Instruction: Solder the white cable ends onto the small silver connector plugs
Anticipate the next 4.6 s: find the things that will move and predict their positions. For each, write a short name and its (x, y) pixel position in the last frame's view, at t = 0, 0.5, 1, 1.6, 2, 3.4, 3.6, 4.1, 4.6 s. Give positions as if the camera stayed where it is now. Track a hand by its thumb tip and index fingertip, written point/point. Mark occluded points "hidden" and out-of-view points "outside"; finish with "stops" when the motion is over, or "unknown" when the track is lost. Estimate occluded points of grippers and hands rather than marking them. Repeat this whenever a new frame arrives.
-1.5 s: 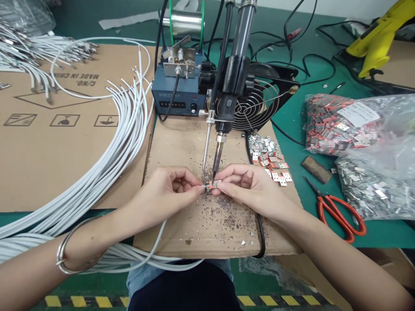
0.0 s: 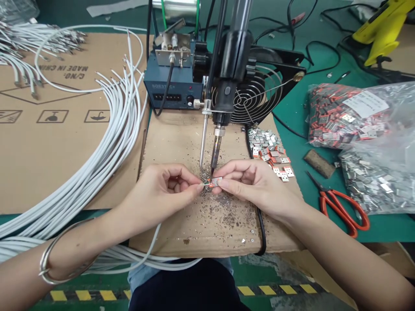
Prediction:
right hand: (214, 185)/(212, 182) (209, 192)/(211, 186) (209, 188)/(211, 185) (205, 188)/(210, 190) (210, 188)/(211, 185) (213, 195)/(216, 190) (212, 188)/(212, 188) (213, 182)/(212, 183) (215, 180)/(214, 183)

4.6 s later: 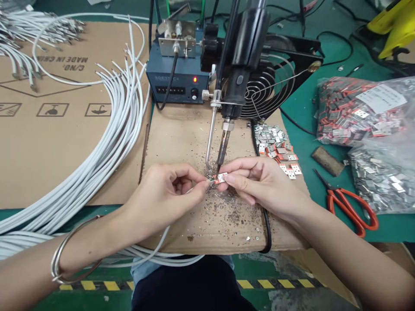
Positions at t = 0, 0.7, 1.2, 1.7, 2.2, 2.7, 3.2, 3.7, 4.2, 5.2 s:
white cable: (160, 244) (160, 243) (161, 243) (161, 242) (162, 251) (174, 268) (187, 286) (180, 288) stops
silver and orange connector plug: (222, 178) (222, 179) (223, 179) (222, 178) (221, 189) (205, 214) (187, 244) (178, 241) (177, 237) (177, 235)
brown cleaning sponge: (327, 162) (327, 162) (327, 162) (327, 162) (327, 162) (325, 155) (248, 171) (245, 181) (215, 180) (231, 180)
left hand: (207, 186)/(207, 194) (209, 186)/(209, 193) (209, 187)/(209, 194) (208, 187)/(208, 193) (207, 198)/(209, 203) unknown
right hand: (221, 177)/(219, 180) (222, 177)/(219, 178) (222, 178)/(219, 179) (219, 178)/(217, 177) (220, 192)/(218, 190) (336, 158)/(331, 158) (249, 172)/(252, 174) (242, 183)/(237, 180) (234, 195)/(222, 191) (232, 180)/(236, 177)

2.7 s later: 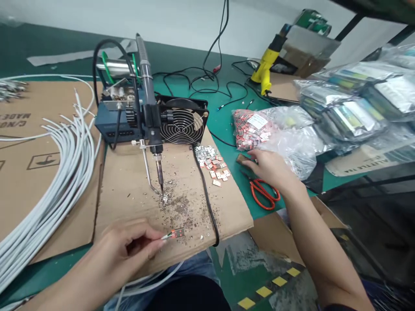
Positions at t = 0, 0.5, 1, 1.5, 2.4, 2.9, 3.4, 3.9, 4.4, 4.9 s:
white cable: (135, 285) (148, 296) (140, 300) (141, 300) (142, 300) (143, 298) outside (118, 269) (117, 262) (117, 260)
silver and orange connector plug: (160, 228) (145, 259) (137, 259) (136, 256) (137, 255) (137, 254) (171, 240) (170, 198) stops
brown cleaning sponge: (242, 160) (183, 185) (180, 193) (158, 199) (175, 194) (178, 199) (237, 163) stops
right hand: (247, 161)/(247, 161) (185, 185)/(190, 186) (180, 194)/(179, 193) (173, 204)/(169, 204) (177, 194)/(180, 191) (180, 202)/(180, 199) (235, 183)/(233, 171) (165, 203)/(169, 201) (162, 201)/(166, 200) (164, 200)/(167, 200)

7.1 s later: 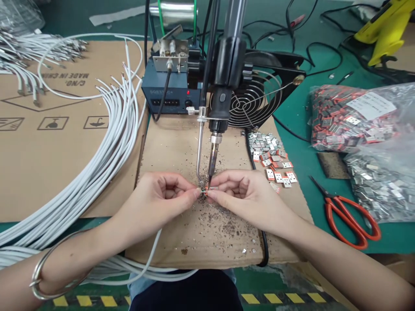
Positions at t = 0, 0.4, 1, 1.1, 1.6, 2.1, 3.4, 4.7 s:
white cable: (153, 251) (153, 251) (153, 250) (153, 251) (152, 251) (151, 279) outside outside
silver and orange connector plug: (211, 189) (212, 191) (212, 191) (213, 191) (213, 190) (217, 208) outside hidden
left hand: (202, 194)/(201, 203) (201, 195)/(203, 204) (203, 194)/(204, 202) (202, 194)/(204, 202) (202, 194)/(204, 203) (201, 216)/(208, 220) outside outside
right hand: (205, 197)/(203, 193) (209, 195)/(206, 192) (209, 194)/(207, 192) (209, 193)/(208, 192) (209, 194)/(208, 192) (214, 213)/(219, 210) outside unknown

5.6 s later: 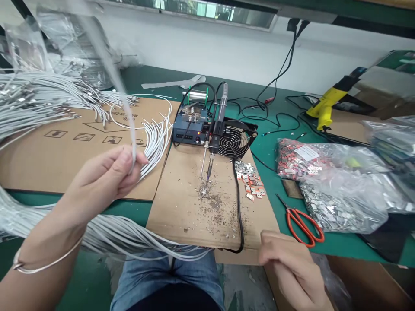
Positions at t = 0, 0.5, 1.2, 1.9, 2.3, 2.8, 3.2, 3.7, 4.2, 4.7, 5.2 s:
white cable: (129, 117) (190, 276) (207, 256) (209, 250) (198, 269) (206, 241) (203, 239) (203, 237) (166, 256) (165, 231) (172, 222)
silver and orange connector plug: hidden hidden hidden hidden hidden hidden hidden hidden (251, 191) (239, 192) (211, 186)
left hand: (137, 153)/(146, 170) (202, 247)/(208, 256) (217, 255)/(206, 268) (218, 254)/(206, 271) (217, 255)/(210, 271) (201, 244)/(206, 250) (205, 246)/(199, 253) (204, 244)/(198, 251) (190, 227)/(186, 231) (202, 192)/(201, 194) (203, 188)/(204, 193)
right hand: (266, 256)/(254, 270) (194, 261)/(192, 283) (206, 255)/(210, 255) (208, 248)/(219, 258) (216, 249)/(216, 254) (208, 243)/(212, 249) (203, 240)/(210, 243) (203, 237)/(210, 244) (248, 197)/(246, 199) (238, 195)/(233, 192) (207, 187)/(210, 187)

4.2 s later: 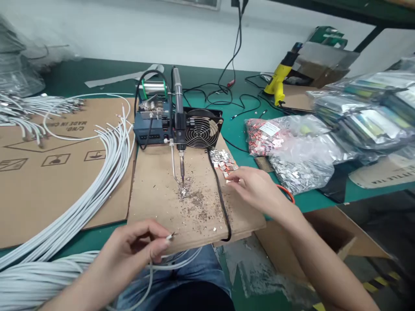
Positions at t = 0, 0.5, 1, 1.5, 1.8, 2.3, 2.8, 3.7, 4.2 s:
white cable: (148, 287) (145, 255) (151, 241) (153, 234) (153, 233) (154, 231) (154, 231) (152, 237) (152, 235)
silver and orange connector plug: (228, 180) (217, 185) (188, 186) stops
left hand: (171, 241)/(169, 246) (180, 195)/(180, 197) (180, 192)/(183, 195) (181, 191)/(185, 196) (181, 190)/(180, 199) (182, 190)/(182, 196) (182, 190)/(182, 195) (182, 191)/(185, 199) (182, 191)/(180, 199)
right hand: (227, 186)/(225, 189) (216, 188)/(211, 186) (184, 189)/(188, 187) stops

